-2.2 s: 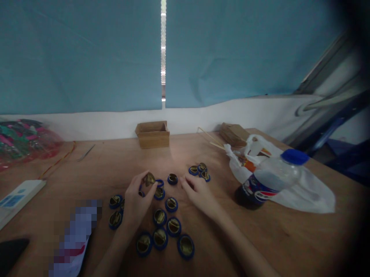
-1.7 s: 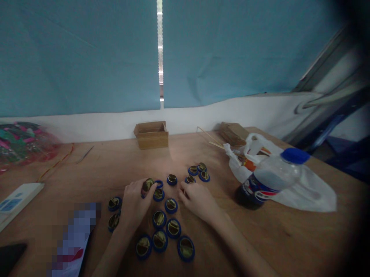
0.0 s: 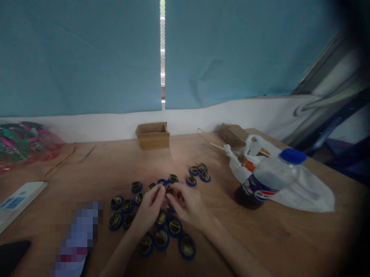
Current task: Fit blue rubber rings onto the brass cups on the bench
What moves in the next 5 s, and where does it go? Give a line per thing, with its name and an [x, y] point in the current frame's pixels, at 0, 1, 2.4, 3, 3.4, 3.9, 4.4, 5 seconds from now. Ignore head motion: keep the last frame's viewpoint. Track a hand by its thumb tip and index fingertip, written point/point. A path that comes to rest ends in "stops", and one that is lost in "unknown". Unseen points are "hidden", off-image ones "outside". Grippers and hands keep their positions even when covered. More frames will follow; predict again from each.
left hand: [166, 187]/[172, 192] [164, 187]/[170, 182] [167, 189]/[169, 182] [169, 194]/[170, 185] [170, 194]/[171, 184] [168, 191]/[171, 189] [168, 190]/[165, 185] [162, 188]/[166, 187]
right hand: [171, 195]/[168, 190] [168, 193]/[170, 186] [170, 189]/[168, 182] [170, 190]/[168, 186] [172, 190]/[171, 189] [171, 190]/[170, 192] [169, 192]/[170, 195] [170, 187]/[169, 188]

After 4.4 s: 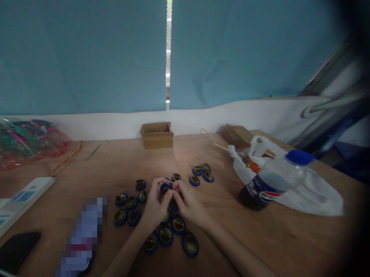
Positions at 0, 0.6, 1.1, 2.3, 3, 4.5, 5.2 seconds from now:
blue rubber ring: [166, 187] [167, 188] [155, 182] [158, 176] stops
brass cup: hidden [169, 189] [177, 179] [170, 186] [173, 188] [167, 187] [169, 190]
left hand: [172, 189]/[169, 184] [166, 186]/[169, 185] [160, 182]/[164, 179] [167, 186]/[172, 182] [173, 195]/[177, 183] [168, 190]/[172, 180] [171, 191]/[175, 187]
right hand: [173, 190]/[173, 194] [173, 185]/[172, 186] [176, 180]/[181, 184] [172, 190]/[172, 193] [176, 192]/[180, 198] [181, 179]/[182, 189] [195, 175]/[195, 179]

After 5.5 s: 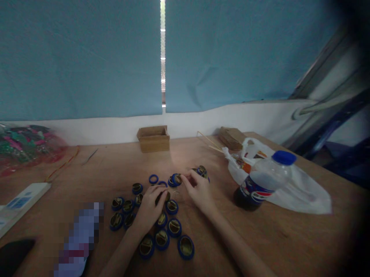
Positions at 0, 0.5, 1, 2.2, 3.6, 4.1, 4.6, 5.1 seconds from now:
blue rubber ring: [177, 179] [166, 187] [164, 184] [164, 187] [165, 190] [163, 192] [163, 190] [162, 187]
brass cup: [178, 178] [167, 186] [164, 185] [164, 191] [164, 193] [163, 195] [163, 192] [162, 187]
left hand: [165, 192]/[170, 190] [161, 185]/[167, 184] [162, 188]/[164, 179] [167, 197]/[168, 183] [170, 200]/[172, 184] [168, 205]/[171, 186] [168, 199]/[168, 186] [166, 193]/[166, 183]
right hand: [182, 175]/[184, 183] [174, 193]/[167, 187] [169, 191]/[168, 179] [171, 193]/[168, 186] [172, 191]/[171, 189] [171, 193]/[170, 193] [170, 193]/[170, 195] [172, 192]/[169, 192]

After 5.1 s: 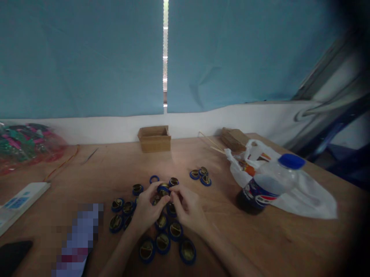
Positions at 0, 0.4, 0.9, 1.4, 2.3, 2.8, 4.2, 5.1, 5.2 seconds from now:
blue rubber ring: [164, 189] [169, 193] [168, 192] [170, 196] hidden hidden hidden hidden hidden
brass cup: [164, 189] [169, 191] [170, 187] [173, 187] [168, 190] [166, 192] stops
left hand: [167, 196]/[167, 185] [170, 199]/[172, 184] [167, 195]/[166, 189] [168, 193]/[166, 194] [167, 193]/[172, 191] [162, 191]/[169, 197] [163, 190]/[170, 190] [161, 188]/[169, 188] [159, 187]/[167, 188]
right hand: [174, 195]/[171, 194] [178, 186]/[173, 185] [172, 185]/[173, 190] [176, 184]/[177, 189] [169, 191]/[174, 193] [165, 197]/[171, 197] [166, 195]/[170, 206] [171, 189]/[176, 202] [172, 187]/[178, 201]

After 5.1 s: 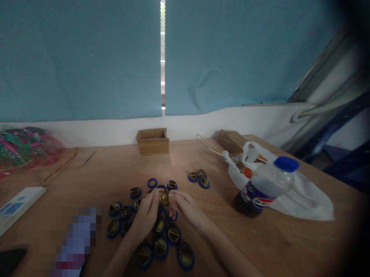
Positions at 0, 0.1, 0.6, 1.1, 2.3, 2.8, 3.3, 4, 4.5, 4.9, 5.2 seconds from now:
brass cup: [164, 198] [162, 196] [165, 198] [166, 203] [167, 205] [165, 206] [165, 206] [165, 206] hidden hidden hidden
brass cup with blue ring: [172, 185] [172, 185] [172, 185] [172, 185] [172, 185] [170, 185] [158, 186] [162, 194] stops
left hand: [159, 191]/[166, 191] [157, 190]/[164, 191] [165, 195]/[167, 193] [163, 196]/[166, 193] [164, 199]/[168, 198] [159, 193]/[165, 190] [161, 192]/[159, 186] [167, 200]/[167, 190] [171, 207]/[169, 191] stops
right hand: [168, 192]/[173, 206] [170, 190]/[175, 205] [171, 186]/[178, 200] [173, 184]/[178, 195] [179, 183]/[176, 184] [178, 184]/[172, 183] [169, 199]/[159, 192] [169, 194]/[166, 190] stops

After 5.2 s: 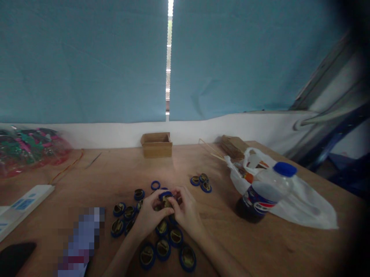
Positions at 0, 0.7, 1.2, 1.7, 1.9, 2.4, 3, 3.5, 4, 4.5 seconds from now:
left hand: [172, 210]/[172, 194] [163, 194]/[165, 201] [158, 190]/[162, 196] [164, 206]/[164, 208] [160, 195]/[160, 198] [162, 195]/[164, 191] [168, 200]/[166, 192] [170, 204]/[168, 191] stops
right hand: [171, 197]/[170, 195] [166, 205]/[165, 211] [171, 194]/[171, 202] [174, 191]/[175, 200] [173, 190]/[174, 200] [172, 191]/[172, 197] [172, 197]/[170, 192] [173, 195]/[172, 190] [171, 195]/[173, 192] [171, 195]/[174, 193]

